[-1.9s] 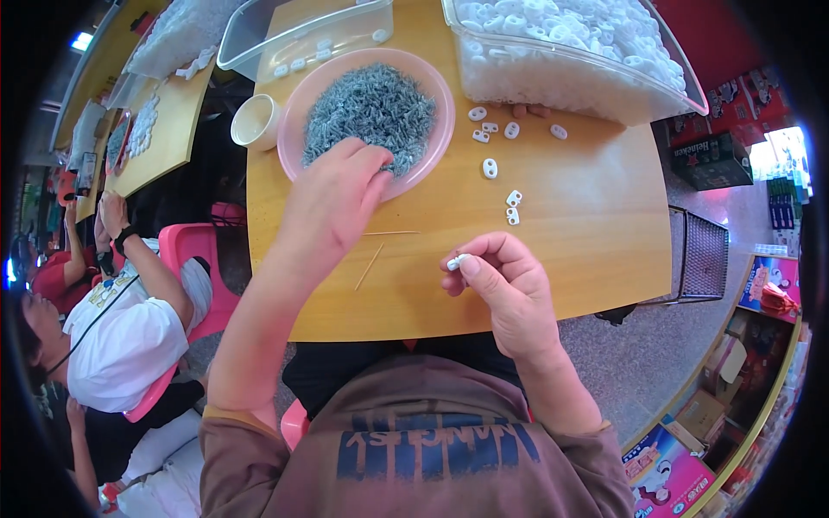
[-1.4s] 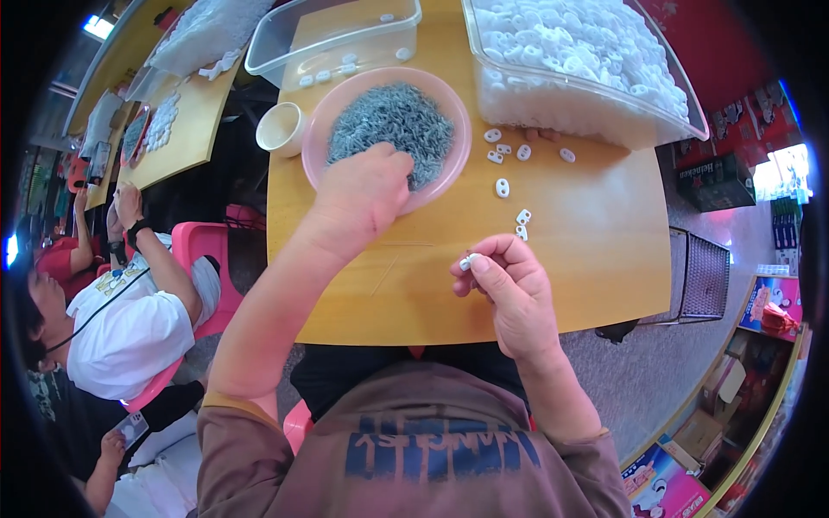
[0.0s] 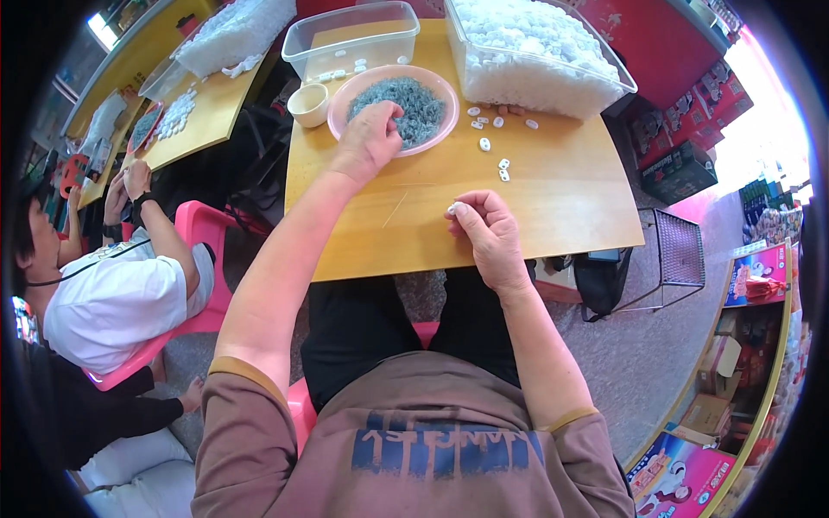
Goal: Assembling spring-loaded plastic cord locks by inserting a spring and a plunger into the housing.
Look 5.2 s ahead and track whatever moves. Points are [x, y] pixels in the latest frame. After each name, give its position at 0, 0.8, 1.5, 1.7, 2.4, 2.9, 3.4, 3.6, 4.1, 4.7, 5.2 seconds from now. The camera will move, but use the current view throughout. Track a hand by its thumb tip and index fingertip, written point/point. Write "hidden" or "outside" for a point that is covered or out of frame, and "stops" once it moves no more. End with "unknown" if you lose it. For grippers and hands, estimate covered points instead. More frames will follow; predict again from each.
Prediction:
white plastic cord lock plunger: hidden [538, 278] hidden hidden hidden hidden [447, 122] [444, 122] [450, 129] [446, 132] [442, 135]
left hand: [392, 130]/[396, 117] [380, 133]/[382, 118] [293, 229]/[306, 236] [294, 229]/[307, 238] [282, 245]/[294, 252] [295, 188]/[295, 183] [400, 140]/[399, 134] [398, 136]/[396, 132] [399, 125]/[403, 118] [424, 130]/[430, 123] [425, 137]/[427, 126]

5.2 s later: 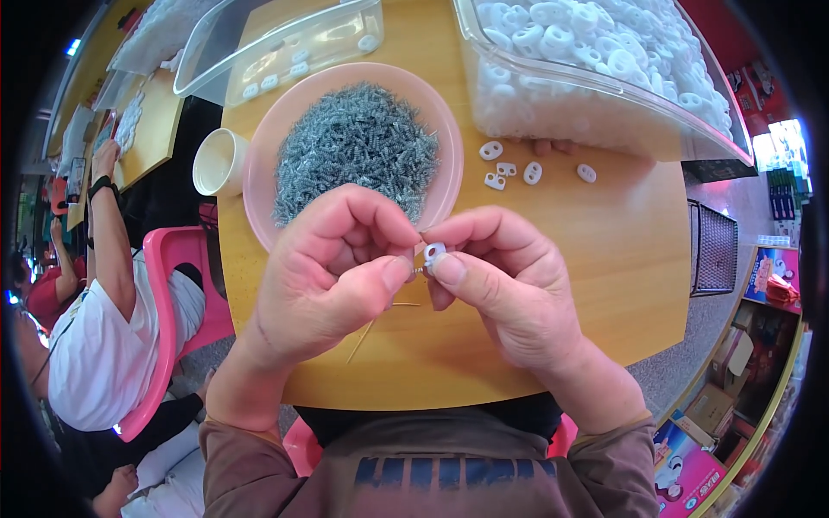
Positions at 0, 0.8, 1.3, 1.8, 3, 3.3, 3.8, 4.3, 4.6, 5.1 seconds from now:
white plastic cord lock plunger: [434, 258] [430, 261] [435, 251] [438, 248] [432, 258] [433, 260] [428, 244] [413, 238] [419, 258] [428, 283]
small metal coil spring: [417, 269] [417, 264] [424, 252] [428, 249] hidden hidden [423, 231] [399, 224] [406, 244] [440, 273]
left hand: [400, 270]/[404, 235] [400, 262]/[399, 230] [407, 261]/[395, 225] [416, 257]/[401, 226] [417, 267]/[405, 257] [425, 265]/[403, 258] [425, 268]/[409, 244] [396, 241]/[394, 226] [395, 252]/[395, 243] [414, 278]/[427, 260]
right hand: [450, 260]/[435, 235] [445, 266]/[435, 239] [454, 257]/[444, 239] [459, 246]/[442, 234] [451, 258]/[438, 247] [454, 259]/[441, 248] [459, 239]/[449, 231] [483, 222]/[477, 206] [543, 190]/[551, 167] [539, 180]/[543, 169]

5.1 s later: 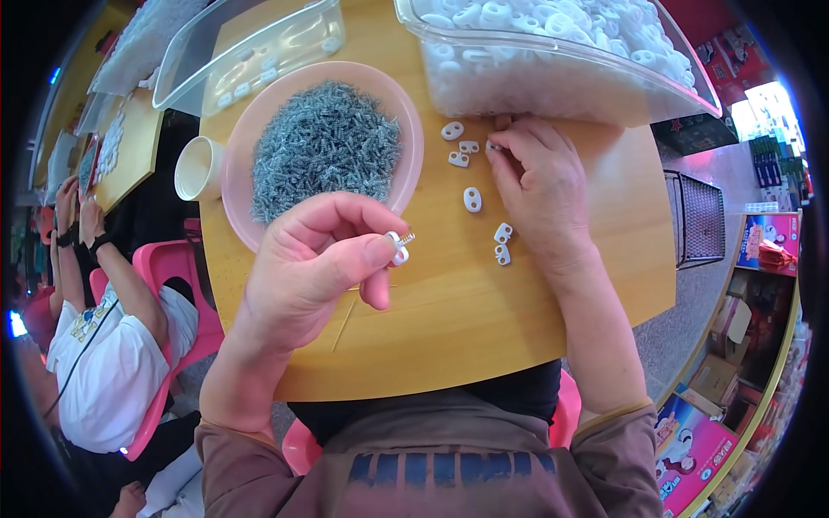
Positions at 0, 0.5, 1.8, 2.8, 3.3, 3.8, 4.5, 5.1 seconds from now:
white plastic cord lock plunger: [396, 249] [392, 252] [397, 251] [395, 245] [395, 250] [397, 250] [404, 254] [415, 259]
white oval cord lock housing: [494, 146] [483, 154] [435, 240] [430, 243] [429, 245] [422, 255] [426, 252] [429, 242]
left hand: [382, 244]/[394, 228] [380, 248]/[397, 229] [390, 254]/[396, 227] [393, 244]/[400, 223] [394, 247]/[399, 229] [395, 249]/[383, 221] [394, 256]/[388, 237] [393, 263]/[399, 239]
right hand: [503, 152]/[506, 140] [495, 161]/[496, 145] [452, 267]/[442, 219] [446, 264]/[436, 226] [445, 266]/[433, 222] [439, 274]/[431, 237] [441, 276]/[437, 240] [452, 262]/[440, 241]

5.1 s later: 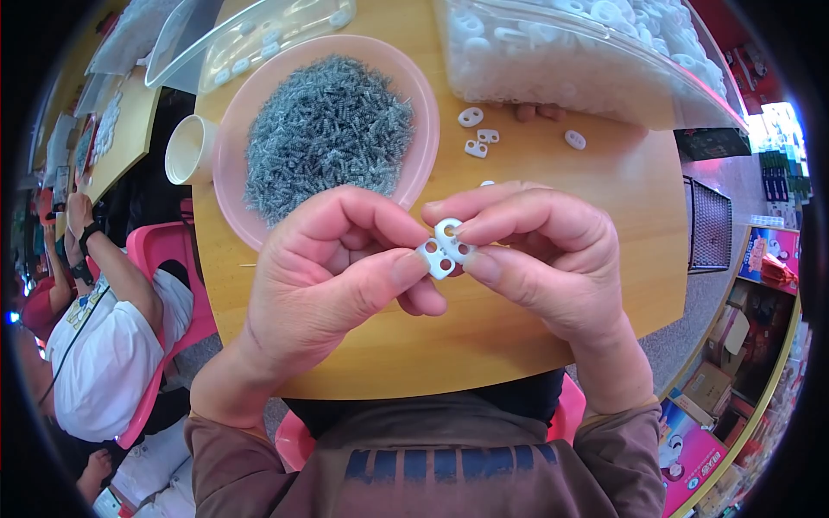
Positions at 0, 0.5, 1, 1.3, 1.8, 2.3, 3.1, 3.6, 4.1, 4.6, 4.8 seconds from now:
white plastic cord lock plunger: [435, 258] [432, 253] [434, 255] [434, 252] [431, 249] [432, 243] [444, 243] [440, 242] [443, 241] [445, 249] [439, 250]
white oval cord lock housing: [453, 240] [446, 235] [452, 237] [451, 235] [450, 229] [451, 222] [452, 223] [452, 223] [452, 221] [451, 229] [448, 231]
left hand: [409, 261]/[417, 233] [407, 254]/[405, 228] [412, 261]/[401, 213] [411, 258]/[402, 215] [410, 254]/[400, 217] [411, 247]/[403, 216] [426, 244]/[414, 211] [417, 244]/[404, 216] [423, 244]/[411, 213] [431, 256]/[415, 214] [433, 261]/[417, 215]
right hand: [478, 263]/[466, 238] [478, 264]/[461, 231] [478, 261]/[466, 221] [479, 259]/[466, 223] [476, 248]/[471, 221] [479, 242]/[472, 214] [483, 242]/[474, 218] [481, 238]/[479, 214] [484, 230]/[478, 209] [481, 241]/[475, 220] [477, 243]/[472, 223]

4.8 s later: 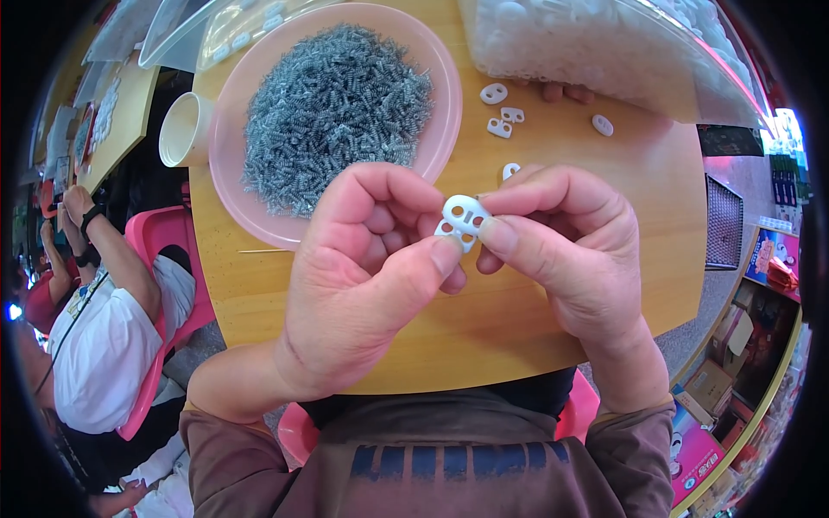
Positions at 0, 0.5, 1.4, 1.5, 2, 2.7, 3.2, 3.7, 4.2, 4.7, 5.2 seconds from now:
white plastic cord lock plunger: [455, 236] [449, 230] [459, 233] [460, 235] [466, 243] [464, 248] [464, 251] [461, 253] [461, 262] [459, 260] [465, 277]
white oval cord lock housing: [466, 215] [460, 208] [468, 211] [469, 211] [473, 217] [466, 223] [466, 228] [465, 233] [465, 244] [460, 249] [467, 255]
left hand: [448, 249]/[430, 195] [437, 242]/[421, 189] [446, 247]/[446, 171] [447, 252]/[452, 171] [453, 265]/[459, 177] [455, 267]/[460, 185] [457, 269]/[458, 188] [455, 272]/[466, 196] [454, 278]/[458, 202] [452, 277]/[457, 212] [461, 285]/[482, 209]
right hand: [499, 230]/[493, 206] [494, 225]/[490, 196] [504, 232]/[497, 201] [504, 230]/[498, 199] [506, 231]/[502, 207] [506, 237]/[495, 220] [506, 239]/[495, 222] [503, 246]/[495, 225] [498, 255]/[497, 237] [498, 265]/[488, 244] [509, 269]/[499, 251]

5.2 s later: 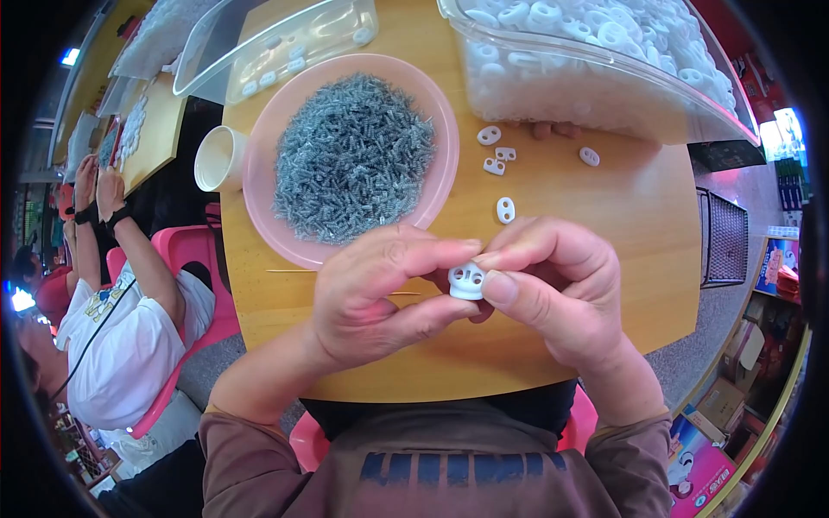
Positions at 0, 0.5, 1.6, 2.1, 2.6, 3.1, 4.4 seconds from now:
left hand: [465, 301]/[479, 240] [460, 304]/[474, 251] [461, 309]/[470, 247] stops
right hand: [500, 286]/[492, 272] [497, 286]/[491, 269] [496, 279]/[487, 265] [497, 277]/[488, 263] [491, 280]/[479, 265] [491, 293]/[480, 269] [488, 297]/[474, 256]

